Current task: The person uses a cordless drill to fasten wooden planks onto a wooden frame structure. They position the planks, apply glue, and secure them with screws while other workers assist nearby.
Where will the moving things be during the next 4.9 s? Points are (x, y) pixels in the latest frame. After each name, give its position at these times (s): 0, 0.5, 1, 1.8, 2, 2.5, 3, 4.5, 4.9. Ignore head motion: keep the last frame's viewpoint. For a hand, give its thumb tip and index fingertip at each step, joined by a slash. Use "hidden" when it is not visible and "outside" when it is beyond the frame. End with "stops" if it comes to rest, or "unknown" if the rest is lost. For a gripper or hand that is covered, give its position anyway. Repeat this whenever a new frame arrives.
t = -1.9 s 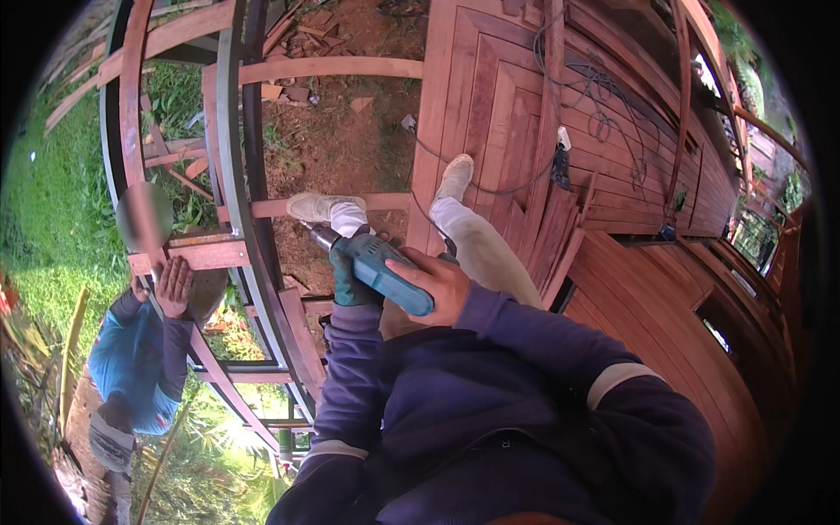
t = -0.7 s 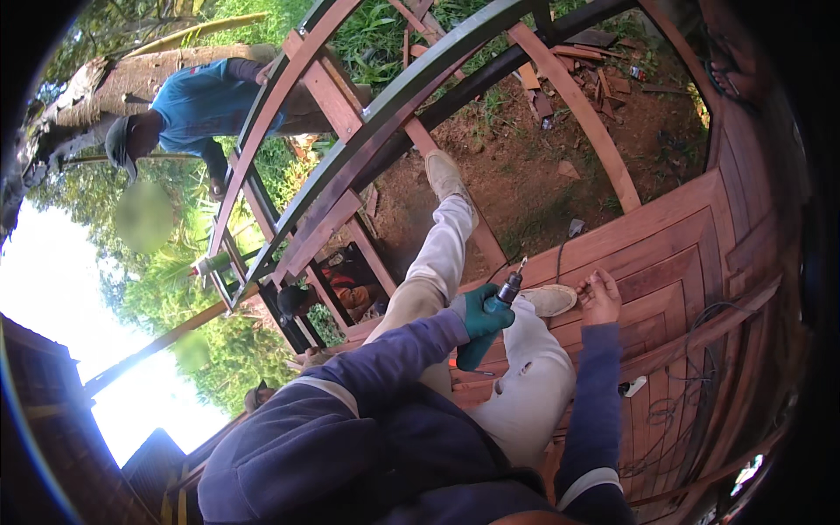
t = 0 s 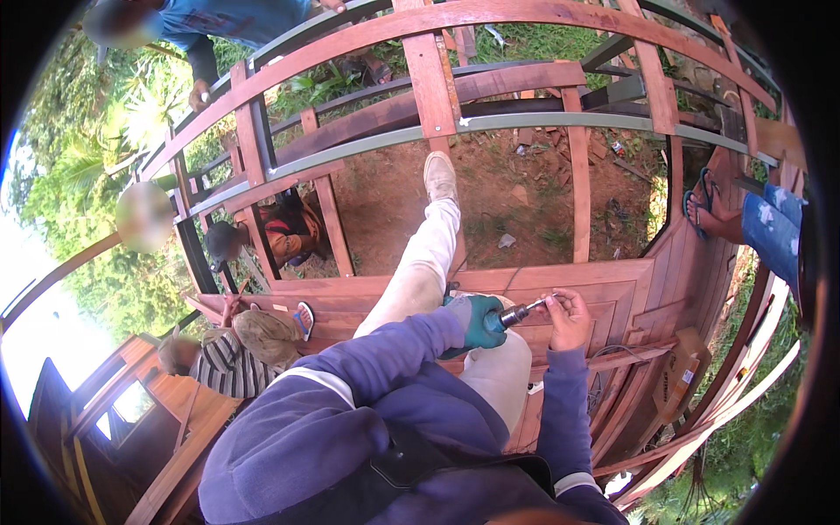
teal electric drill: (483, 324) (479, 309) (524, 215) (557, 174) (552, 141) (500, 52) outside outside outside
silver screw: (539, 302) (538, 273) (485, 81) (514, 78) (500, 53) (444, 0) outside outside outside
left hand: (501, 340)/(496, 321) (498, 321)/(495, 303) (522, 158)/(529, 169) (368, 8)/(368, 6) outside outside/(395, 8) (403, 2)/(399, 15) (410, 6)/(407, 17) (412, 5)/(411, 15)
right hand: (550, 297)/(555, 290) (535, 278)/(547, 258) (495, 261)/(550, 212) (554, 206)/(582, 182) (551, 170)/(582, 153) (493, 65)/(536, 54) (447, 10)/outside outside outside

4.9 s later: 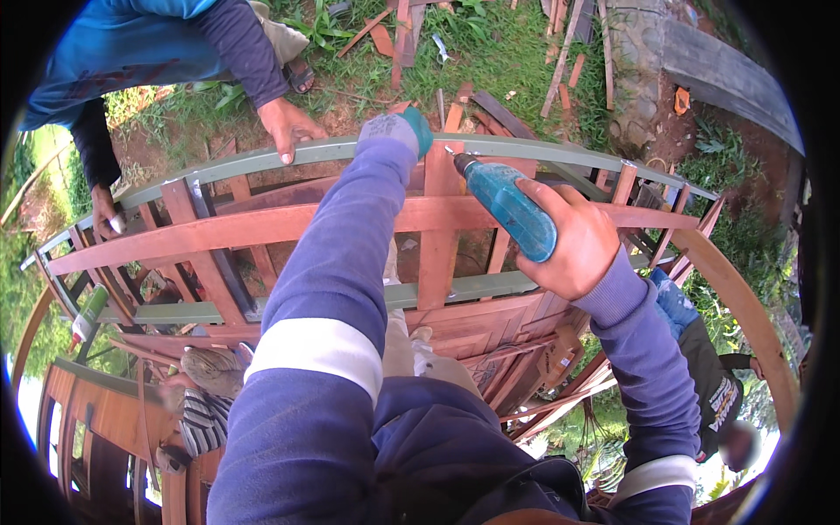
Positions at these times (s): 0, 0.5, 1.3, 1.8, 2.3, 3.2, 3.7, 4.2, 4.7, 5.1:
teal electric drill: (507, 207) (507, 206) (507, 202) (504, 200) (507, 202) (503, 203) (500, 195) (503, 190) (500, 191) (511, 320)
left hand: (421, 121)/(408, 119) (419, 128)/(411, 123) (423, 129)/(413, 123) (434, 144)/(411, 114) (435, 180)/(397, 130) (437, 179)/(401, 132) (435, 173)/(400, 136) (434, 174)/(400, 128) (434, 172)/(400, 127) (430, 163)/(395, 111)
right hand: (535, 252)/(527, 184) (535, 250)/(527, 183) (526, 248)/(522, 180) (530, 242)/(517, 176) (531, 244)/(521, 179) (533, 240)/(510, 178) (539, 235)/(509, 171) (537, 225)/(510, 165) (525, 221)/(508, 168) (523, 259)/(522, 214)

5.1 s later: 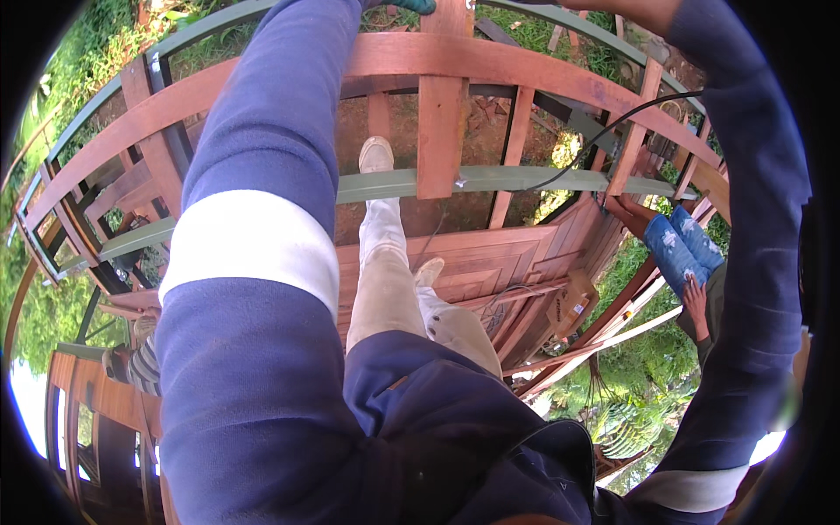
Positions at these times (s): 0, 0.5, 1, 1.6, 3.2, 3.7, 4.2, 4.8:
teal electric drill: (566, 253) (537, 421) (516, 409) (504, 434) (535, 291) hidden hidden (521, 294)
left hand: (429, 11)/outside (363, 301)/(353, 294) (372, 336)/(367, 330) (320, 332)/(321, 332) (501, 95)/(513, 75) (526, 122)/(524, 100) (527, 133)/(538, 116) (405, 101)/(356, 83)
right hand: (572, 8)/outside (532, 334)/(550, 306) (514, 343)/(523, 329) (471, 363)/(481, 353) (507, 268)/(510, 260) unknown

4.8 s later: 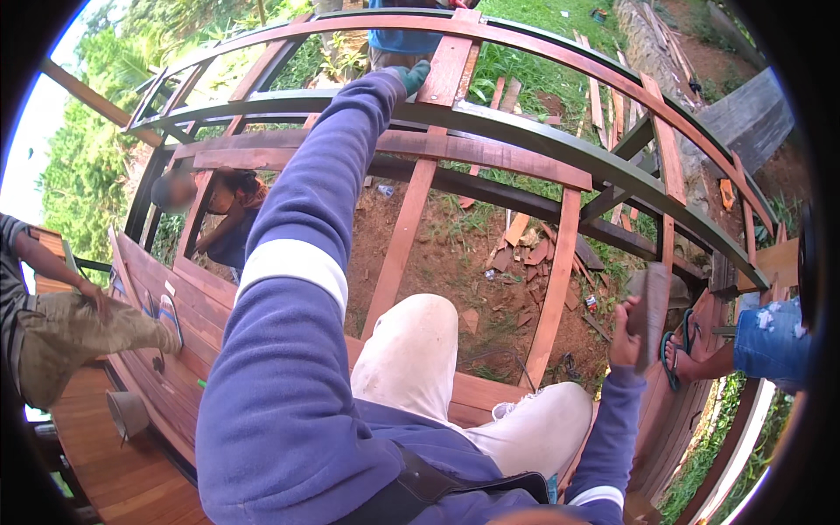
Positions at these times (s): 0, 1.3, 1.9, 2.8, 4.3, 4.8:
metal hatchet: (650, 315) (447, 183) (598, 445) (568, 507) (618, 247) (567, 413)
left hand: (431, 61)/(406, 76) (446, 87)/(415, 111) (445, 120)/(433, 106) (435, 79)/(418, 86) (611, 194)/(595, 158) (599, 169)/(587, 139)
right hand: (618, 308)/(626, 300) (452, 192)/(461, 183) (575, 444)/(581, 447) (551, 488)/(548, 493) (605, 248)/(608, 244) (539, 415)/(541, 420)

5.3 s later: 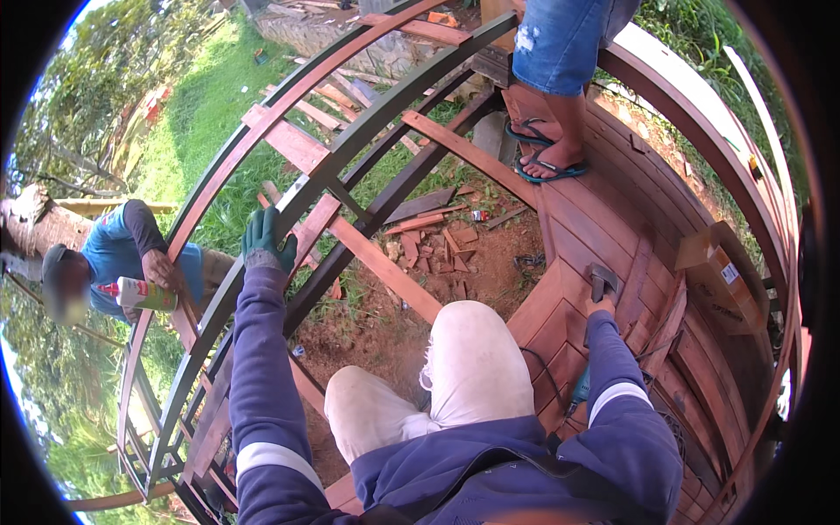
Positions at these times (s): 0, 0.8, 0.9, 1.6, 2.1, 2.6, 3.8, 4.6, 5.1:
left hand: (288, 239)/(266, 211) (245, 287)/(229, 274) (251, 292)/(232, 279) (271, 275)/(260, 268) (285, 291)/(277, 285) (291, 299)/(284, 293) (289, 298)/(283, 292) (291, 287)/(285, 282) (279, 281)/(260, 271)
right hand: (590, 301)/(602, 299) (533, 325)/(538, 317) (545, 335)/(552, 329) (444, 211)/(444, 194) (327, 181)/(344, 147) (325, 184)/(359, 157) (323, 188)/(356, 159) (341, 171)/(369, 143) (331, 165)/(345, 129)

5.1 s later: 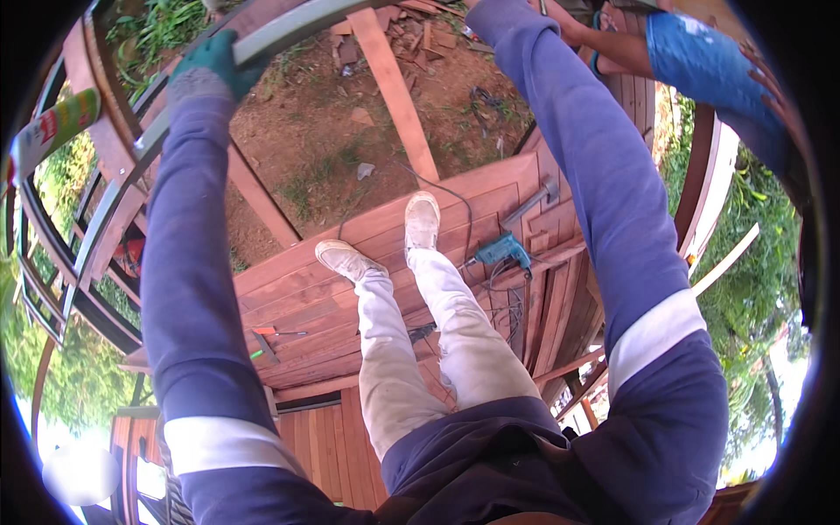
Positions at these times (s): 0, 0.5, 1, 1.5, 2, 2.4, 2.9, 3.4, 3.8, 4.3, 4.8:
teal electric drill: (500, 252) (499, 250) (504, 265) (455, 472) outside outside outside (261, 470) (247, 498) (328, 457) (339, 434)
left hand: (264, 58)/(234, 37) (200, 39)/(172, 19) (294, 108)/(255, 77) (405, 352)/(438, 329) (405, 487)/(405, 475) (365, 472)/(359, 467) (317, 416)/(313, 398) (348, 401)/(359, 395) (227, 410)/(231, 404) (190, 384)/(194, 379) (163, 348)/(167, 346)
right hand: outside (477, 258)/(492, 267) (485, 275)/(505, 268) (512, 404)/(495, 368) (416, 447)/(371, 431) outside (277, 441)/(289, 426) (271, 360)/(284, 335) (326, 411)/(333, 393) (367, 382)/(369, 375) (375, 397)/(371, 392)

